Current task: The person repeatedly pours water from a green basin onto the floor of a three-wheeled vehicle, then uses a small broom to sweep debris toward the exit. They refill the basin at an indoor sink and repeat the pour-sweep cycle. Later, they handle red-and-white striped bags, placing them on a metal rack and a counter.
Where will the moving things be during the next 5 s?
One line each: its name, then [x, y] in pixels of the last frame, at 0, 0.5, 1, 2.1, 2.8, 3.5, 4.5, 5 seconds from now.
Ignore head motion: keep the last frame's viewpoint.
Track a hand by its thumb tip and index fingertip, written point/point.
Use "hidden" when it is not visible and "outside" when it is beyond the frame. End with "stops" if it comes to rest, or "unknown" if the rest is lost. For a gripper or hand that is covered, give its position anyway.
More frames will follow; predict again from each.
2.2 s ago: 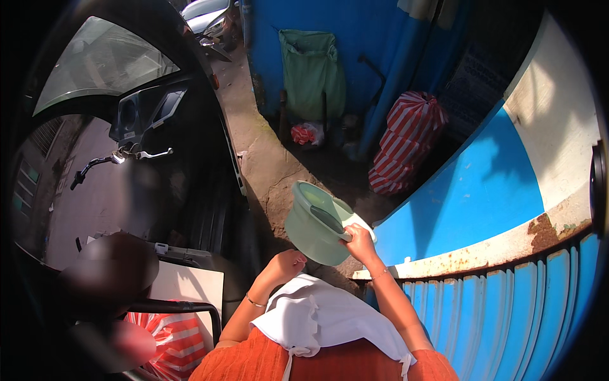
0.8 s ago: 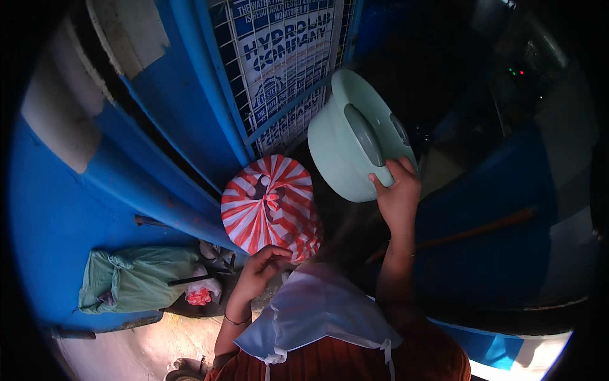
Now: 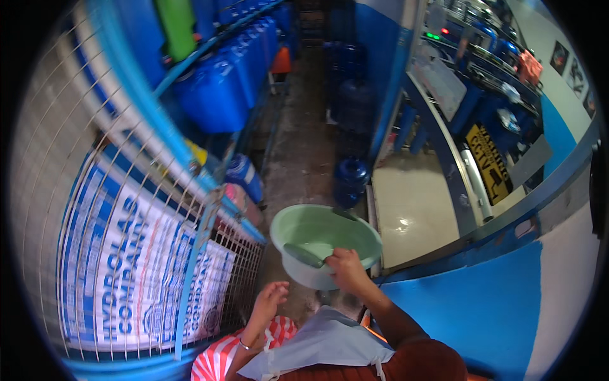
light green plastic basin: [324, 246] [373, 193] [412, 181] [529, 166] [563, 159] [583, 181] [589, 211] [588, 196]
aluminum-framed glass door with stickers: [447, 143] [447, 143] [452, 130] [480, 115] hidden hidden hidden [370, 145]
left hand: [281, 291]/[286, 288] [325, 202]/[330, 207] [380, 180]/[378, 184] [507, 165]/[506, 169] [548, 155]/[549, 157] [560, 167]/[561, 170] [561, 172]/[561, 175] [559, 172]/[558, 173]
right hand: [333, 274]/[329, 265] [433, 160]/[439, 154] [512, 151]/[524, 146] [513, 124]/[515, 114] [552, 177]/[554, 172] [576, 196]/[578, 194] [582, 221]/[583, 219] [574, 185]/[575, 182]

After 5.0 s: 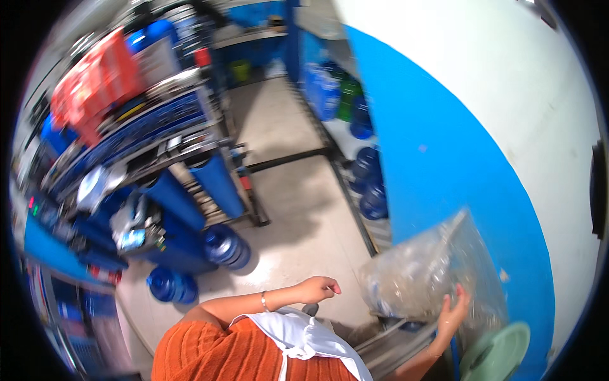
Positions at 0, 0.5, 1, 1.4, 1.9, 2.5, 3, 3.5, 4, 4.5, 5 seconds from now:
aluminum-framed glass door with stickers: [69, 291] [69, 291] [69, 291] [69, 291] [69, 291] [69, 291] [69, 291] [69, 291] [58, 311] [54, 312] hidden
left hand: [331, 295]/[338, 292] [194, 277]/[197, 273] [120, 310]/[121, 308] [115, 346]/[119, 345] [91, 337]/[89, 337] [67, 299]/[67, 298] [64, 308]/[62, 307] [62, 314]/[61, 313] unknown
right hand: [446, 300]/[458, 287] [198, 282]/[191, 270] [123, 295]/[120, 294] [99, 316]/[97, 317] [61, 262]/[59, 261] [47, 216]/[47, 214] [47, 215]/[47, 214] [48, 218]/[48, 217] [71, 291]/[70, 290] [81, 314]/[80, 312] [113, 356]/[114, 360]

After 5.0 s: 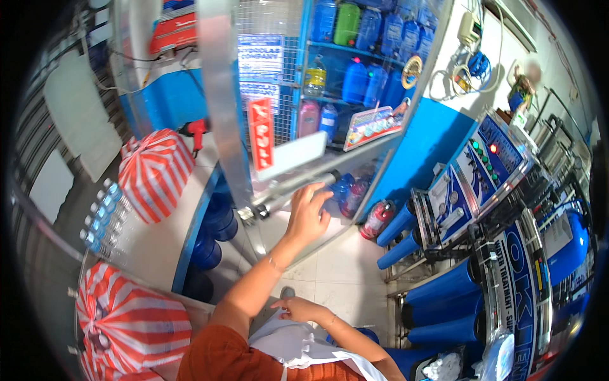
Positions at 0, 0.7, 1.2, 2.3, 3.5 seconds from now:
aluminum-framed glass door with stickers: [333, 162] [382, 215] [405, 204] hidden hidden
left hand: [321, 213]/[327, 198] [388, 288]/[395, 263] [384, 266]/[396, 264] [283, 133]/[282, 133] [234, 117]/[232, 118]
right hand: [279, 317]/[272, 306] [296, 314]/[296, 304] [362, 286]/[367, 280] [296, 129]/[294, 129] [232, 112]/[228, 115]

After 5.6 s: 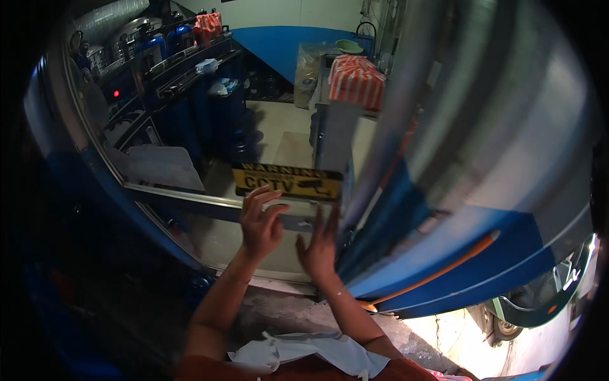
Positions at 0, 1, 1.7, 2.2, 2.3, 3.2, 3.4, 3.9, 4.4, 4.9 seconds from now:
aluminum-framed glass door with stickers: [233, 202] [229, 107] hidden hidden hidden hidden hidden hidden hidden hidden
left hand: [273, 213]/[286, 205] [245, 98]/[246, 100] [283, 84]/[284, 85] [268, 75]/[267, 77] [267, 74]/[266, 76] [224, 81]/[224, 83] [216, 79]/[214, 81] [188, 75]/[187, 77] [167, 81]/[166, 82] [144, 89]/[143, 91]
right hand: [297, 243]/[316, 212] [282, 100]/[282, 84] [301, 79]/[300, 76] [275, 60]/[271, 60] [274, 60]/[270, 60] [229, 54]/[226, 54] [221, 58]/[218, 59] [202, 64]/[200, 65] [158, 70]/[156, 71] [147, 88]/[146, 90]

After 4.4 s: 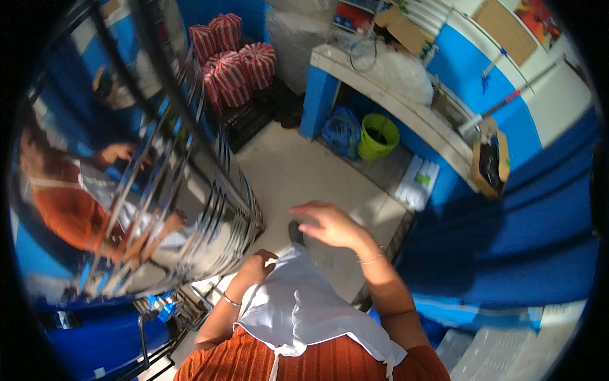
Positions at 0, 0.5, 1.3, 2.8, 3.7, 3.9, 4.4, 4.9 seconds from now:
full red-and-white striped bag: [225, 73] [225, 73] [225, 73] [184, 63] [267, 46] [293, 83] [378, 238] outside
left hand: [274, 266]/[275, 259] [286, 152]/[286, 149] [224, 80]/[222, 81] [196, 63]/[197, 68] [276, 61]/[284, 66] [298, 86]/[307, 89] [323, 174]/[330, 172] [299, 341]/[301, 328]
right hand: [303, 228]/[293, 210] [351, 161]/[349, 157] [239, 68]/[236, 70] [197, 68]/[198, 71] [279, 65]/[285, 68] [305, 91]/[309, 93] [325, 175]/[334, 175] [307, 341]/[314, 326]

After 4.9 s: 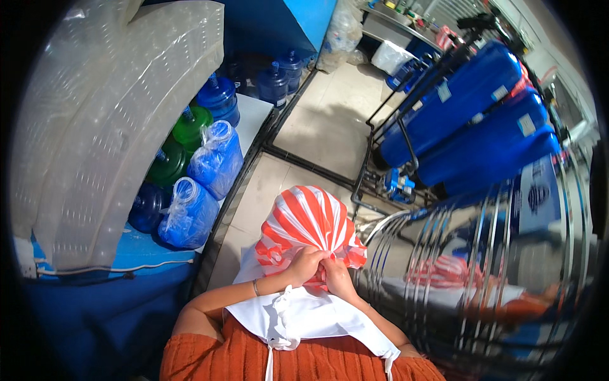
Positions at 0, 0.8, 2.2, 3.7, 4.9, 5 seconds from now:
full red-and-white striped bag: [308, 231] [348, 53] [447, 53] [491, 86] [489, 65] [489, 66]
left hand: [326, 251]/[328, 264] [367, 69]/[366, 78] [443, 57]/[442, 58] [499, 92]/[498, 94] [488, 62]/[488, 63] [487, 62]/[488, 64]
right hand: [323, 256]/[318, 272] [364, 69]/[360, 73] [442, 55]/[439, 54] [497, 93]/[496, 92] [487, 64]/[486, 64] [488, 66]/[486, 66]

